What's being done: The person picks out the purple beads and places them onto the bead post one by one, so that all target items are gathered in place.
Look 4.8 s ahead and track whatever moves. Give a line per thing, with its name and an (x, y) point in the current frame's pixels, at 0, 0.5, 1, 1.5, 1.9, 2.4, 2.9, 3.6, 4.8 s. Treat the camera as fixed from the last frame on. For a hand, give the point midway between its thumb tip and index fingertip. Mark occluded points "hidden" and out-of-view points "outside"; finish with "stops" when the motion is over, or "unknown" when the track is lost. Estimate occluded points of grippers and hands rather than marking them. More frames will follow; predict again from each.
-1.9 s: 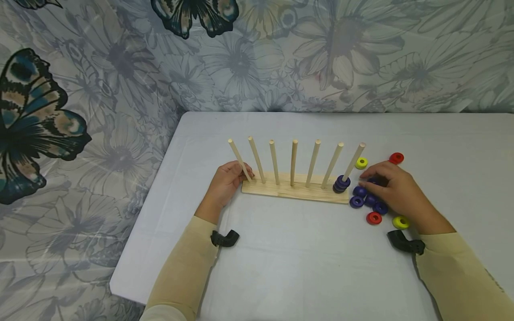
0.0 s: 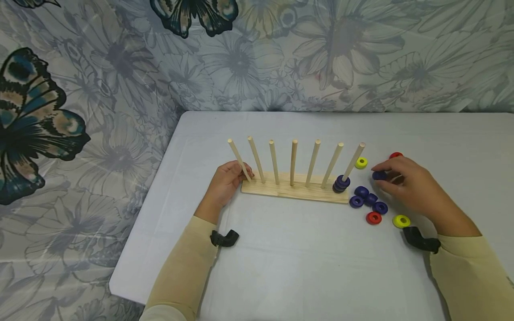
purple ring bead: (379, 176) (382, 171) (383, 169) (384, 166) (386, 164) (387, 156) (380, 148) (367, 145) (363, 144)
right hand: (383, 178) (385, 173) (385, 171) (389, 168) (393, 168) (390, 156) (386, 150) (374, 148) (371, 146)

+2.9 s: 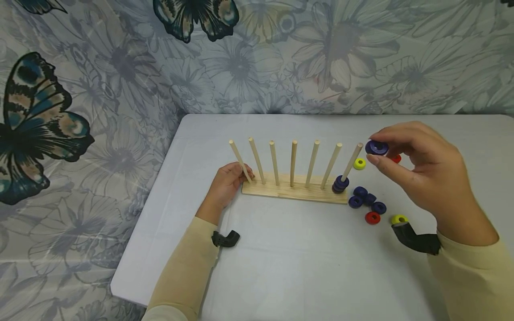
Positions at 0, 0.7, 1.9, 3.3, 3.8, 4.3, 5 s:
purple ring bead: (377, 148) (365, 145) (361, 145) (343, 177) stops
right hand: (383, 149) (371, 148) (368, 146) (392, 147) (405, 147) (399, 152) (377, 172)

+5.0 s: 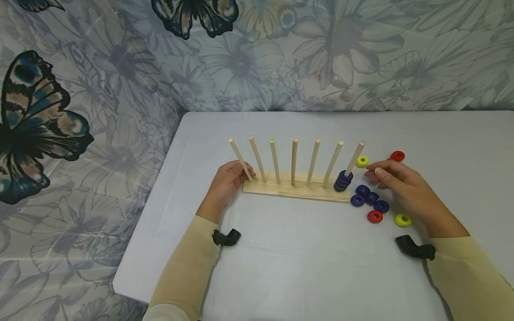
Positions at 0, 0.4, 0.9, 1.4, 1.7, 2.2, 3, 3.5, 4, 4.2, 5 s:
purple ring bead: (362, 190) (362, 190) (360, 191) (359, 189) (362, 186) (365, 185) (366, 184) (366, 182) (367, 177) (369, 176) (374, 161)
right hand: (380, 170) (369, 183) (365, 189) (366, 191) (368, 189) (371, 186) (370, 184) (371, 182) (372, 179) (374, 177) (381, 164)

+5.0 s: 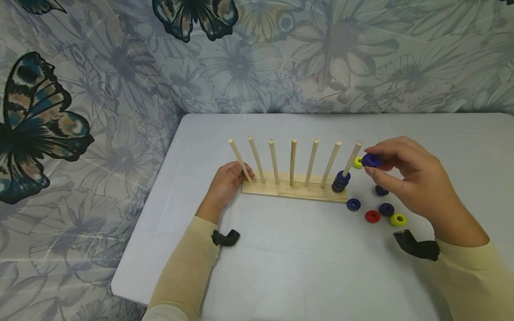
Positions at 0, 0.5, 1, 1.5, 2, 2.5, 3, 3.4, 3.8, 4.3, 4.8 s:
purple ring bead: (371, 160) (372, 152) (371, 146) (367, 142) (363, 142) (348, 163) (345, 172) stops
right hand: (378, 164) (378, 154) (377, 147) (373, 143) (367, 142) (368, 146) (371, 148) (376, 149) (384, 148) (398, 144) (403, 147)

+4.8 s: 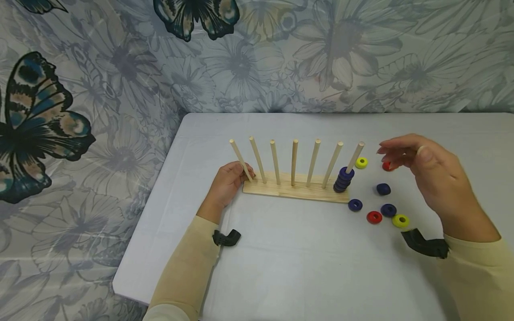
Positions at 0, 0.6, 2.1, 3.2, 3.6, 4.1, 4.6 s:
purple ring bead: (383, 189) (383, 189) (383, 186) (388, 181) (388, 181) (386, 179) (386, 176)
right hand: (406, 148) (406, 155) (384, 185) (389, 182) (391, 182) (388, 180) (391, 177)

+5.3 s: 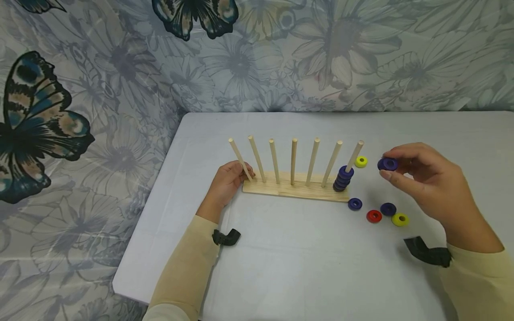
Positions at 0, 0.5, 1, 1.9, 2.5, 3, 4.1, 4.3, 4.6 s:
purple ring bead: (387, 164) (384, 157) (376, 149) (366, 142) (363, 142) (348, 168) stops
right hand: (395, 167) (389, 158) (382, 151) (371, 144) (369, 146) (368, 148) (377, 153) (380, 156) (387, 157)

